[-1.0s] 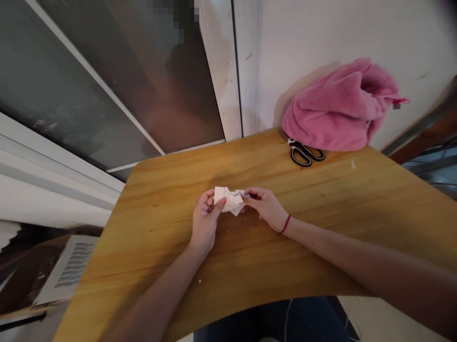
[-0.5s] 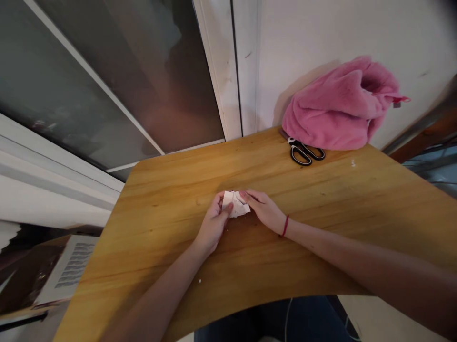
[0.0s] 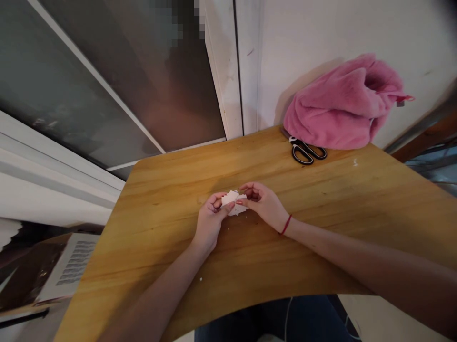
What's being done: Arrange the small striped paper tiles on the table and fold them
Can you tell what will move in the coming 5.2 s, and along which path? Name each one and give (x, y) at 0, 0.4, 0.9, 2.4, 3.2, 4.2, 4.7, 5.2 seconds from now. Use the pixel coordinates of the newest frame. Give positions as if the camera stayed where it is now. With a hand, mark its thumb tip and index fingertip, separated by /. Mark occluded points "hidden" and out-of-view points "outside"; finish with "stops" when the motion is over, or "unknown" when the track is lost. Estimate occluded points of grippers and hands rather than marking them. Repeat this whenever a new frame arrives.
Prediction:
left hand: (235, 204)/(229, 195) (232, 202)/(225, 196) (232, 200)/(231, 190) (232, 201)/(233, 196) (222, 197)/(223, 192) (230, 199)/(230, 196) stops
right hand: (237, 202)/(239, 191) (235, 206)/(235, 195) (238, 199)/(238, 196) (237, 199)/(241, 203) (244, 189)/(248, 194) (243, 191)/(243, 196) (241, 197)/(238, 200) (240, 198)/(238, 199)

